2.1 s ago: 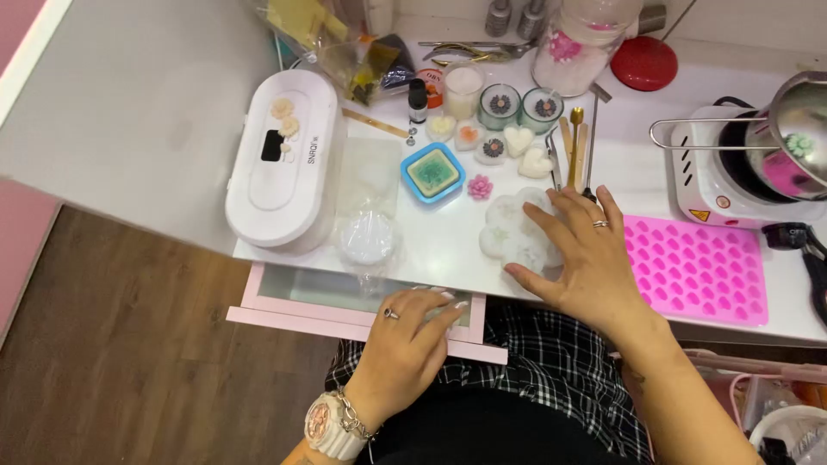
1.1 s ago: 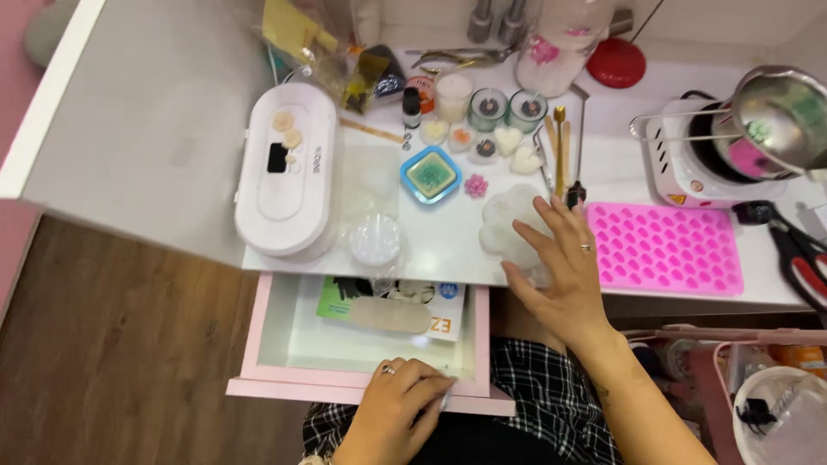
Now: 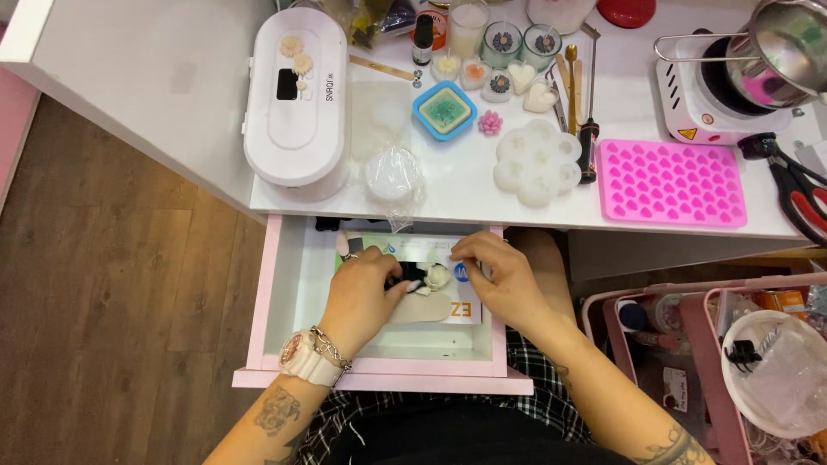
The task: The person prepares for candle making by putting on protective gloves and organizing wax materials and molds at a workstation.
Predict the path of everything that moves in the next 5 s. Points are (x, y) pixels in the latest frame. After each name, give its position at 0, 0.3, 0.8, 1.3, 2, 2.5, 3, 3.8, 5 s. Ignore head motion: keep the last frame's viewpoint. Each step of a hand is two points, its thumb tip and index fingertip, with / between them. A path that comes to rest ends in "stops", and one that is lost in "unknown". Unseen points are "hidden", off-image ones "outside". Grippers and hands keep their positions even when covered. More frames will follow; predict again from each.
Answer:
black nitrile glove: (408, 274) (396, 274) (359, 259) (342, 312) (511, 191) (610, 87) (586, 109) (667, 183) (439, 142)
crumpled white glove: (435, 276) (426, 276) (422, 286) (430, 295) (445, 311) stops
left hand: (407, 288)/(395, 279) (379, 278)/(369, 282) (320, 272)/(307, 283) (329, 290)/(314, 255) (462, 185)/(455, 150) (653, 146)/(590, 105) (597, 244)/(566, 215) (533, 217)/(588, 182) (457, 176)/(478, 97)
right hand: (468, 262)/(457, 257) (445, 285)/(442, 279) (437, 296)/(442, 293) (413, 274)/(398, 264) (546, 150)/(547, 142) outside/(642, 10) (611, 18)/(603, 53) (460, 142)/(510, 145) (485, 256)/(507, 269)

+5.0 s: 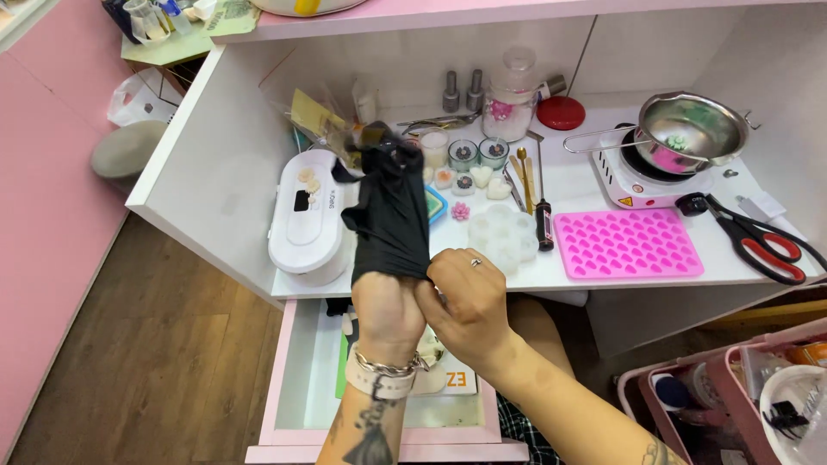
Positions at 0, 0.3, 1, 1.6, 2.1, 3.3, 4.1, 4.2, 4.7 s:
black nitrile glove: (388, 207) (395, 208) (441, 240) (430, 239) (409, 226) (398, 181) (450, 194) (447, 189) (424, 186)
left hand: (396, 224)/(406, 178) (387, 213)/(399, 170) (409, 239)/(418, 192) (391, 231)/(419, 190) (380, 221)/(411, 185) (402, 196)/(408, 149) (364, 237)/(384, 200) (364, 236)/(385, 199) (384, 155)/(425, 109)
right hand: (426, 278)/(437, 282) (435, 286)/(442, 288) (484, 180)/(476, 212) (510, 173)/(502, 213) (519, 220)/(509, 222) (445, 347)/(466, 351) (459, 271)/(488, 271) (449, 260)/(471, 259) (448, 251)/(452, 244)

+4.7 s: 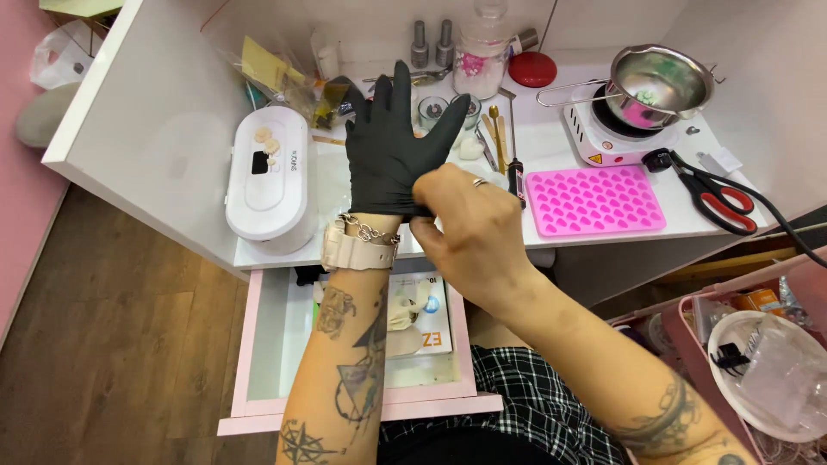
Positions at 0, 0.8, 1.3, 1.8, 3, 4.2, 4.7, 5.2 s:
black nitrile glove: (394, 149) (442, 182) (422, 172) hidden hidden hidden hidden hidden
black nitrile glove: hidden hidden hidden (350, 312) (356, 308) (405, 281) (407, 306) (424, 242)
crumpled white glove: (404, 310) hidden hidden (382, 310) hidden (405, 334) stops
left hand: (347, 113)/(393, 61) (390, 130)/(442, 78) (391, 134)/(419, 76) (309, 306)/(316, 286) (334, 316)/(333, 301) (342, 289)/(370, 271) (381, 283)/(404, 272) (395, 223)/(393, 197)
right hand: (421, 220)/(426, 212) (461, 270)/(467, 256) (451, 352)/(481, 370) (396, 306)/(391, 293) (383, 312)/(381, 309) (421, 228)/(417, 250) (454, 267)/(472, 248) (465, 206)/(444, 208)

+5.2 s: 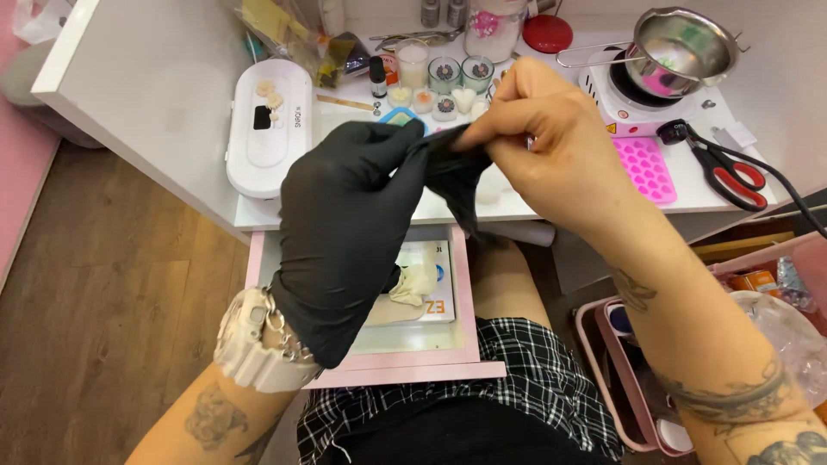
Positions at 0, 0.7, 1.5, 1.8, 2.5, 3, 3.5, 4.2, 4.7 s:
black nitrile glove: (455, 174) (437, 60) (475, 24) (457, 38) (500, 39) (483, 24) (453, 59) (490, 82) (392, 113)
left hand: (420, 158)/(418, 133) (452, 132)/(451, 82) (479, 160)/(496, 118) (473, 150)/(490, 93) (527, 162)/(550, 91) (512, 158)/(482, 102) (456, 176)/(456, 165) (527, 221)/(510, 223) (499, 214)/(477, 195)
right hand: (491, 148)/(469, 149) (460, 70)/(459, 84) (511, 19)/outside (494, 42)/(469, 29) outside outside outside outside (329, 159)/(316, 47)

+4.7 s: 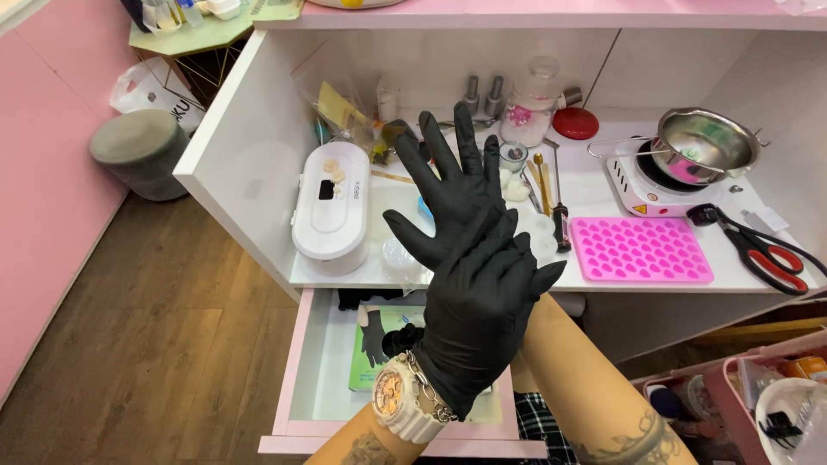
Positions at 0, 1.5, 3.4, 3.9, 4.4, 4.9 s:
black nitrile glove: (455, 187) (630, 216) hidden hidden hidden hidden
left hand: (543, 276)/(523, 258) (677, 396)/(666, 338) unknown
right hand: (391, 220)/(395, 134) (679, 135)/(602, 117) unknown

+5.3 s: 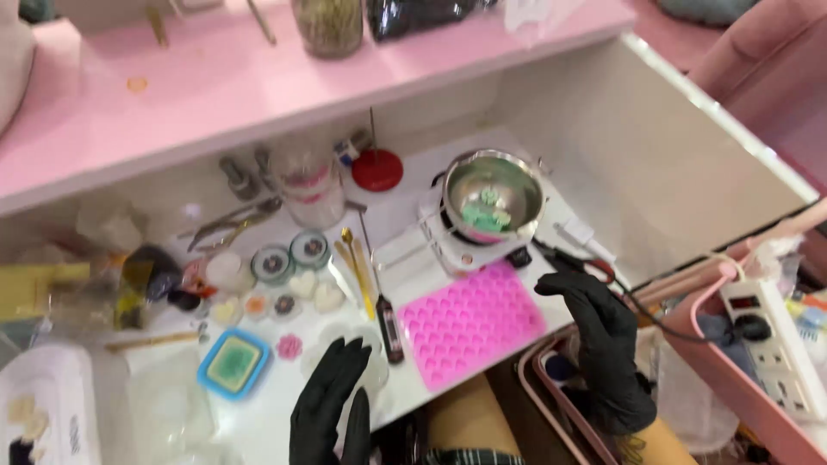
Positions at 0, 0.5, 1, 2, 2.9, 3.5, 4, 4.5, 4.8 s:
left hand: (360, 395)/(362, 357) (432, 317)/(390, 246) (448, 250)/(418, 239) (439, 246)/(426, 211) unknown
right hand: (572, 297)/(553, 282) (643, 335)/(620, 318) (598, 261)/(586, 240) (585, 265)/(576, 247) (514, 270)/(527, 254) (517, 269)/(526, 277) (518, 270)/(533, 266) (513, 269)/(528, 271) (531, 268)/(538, 253)

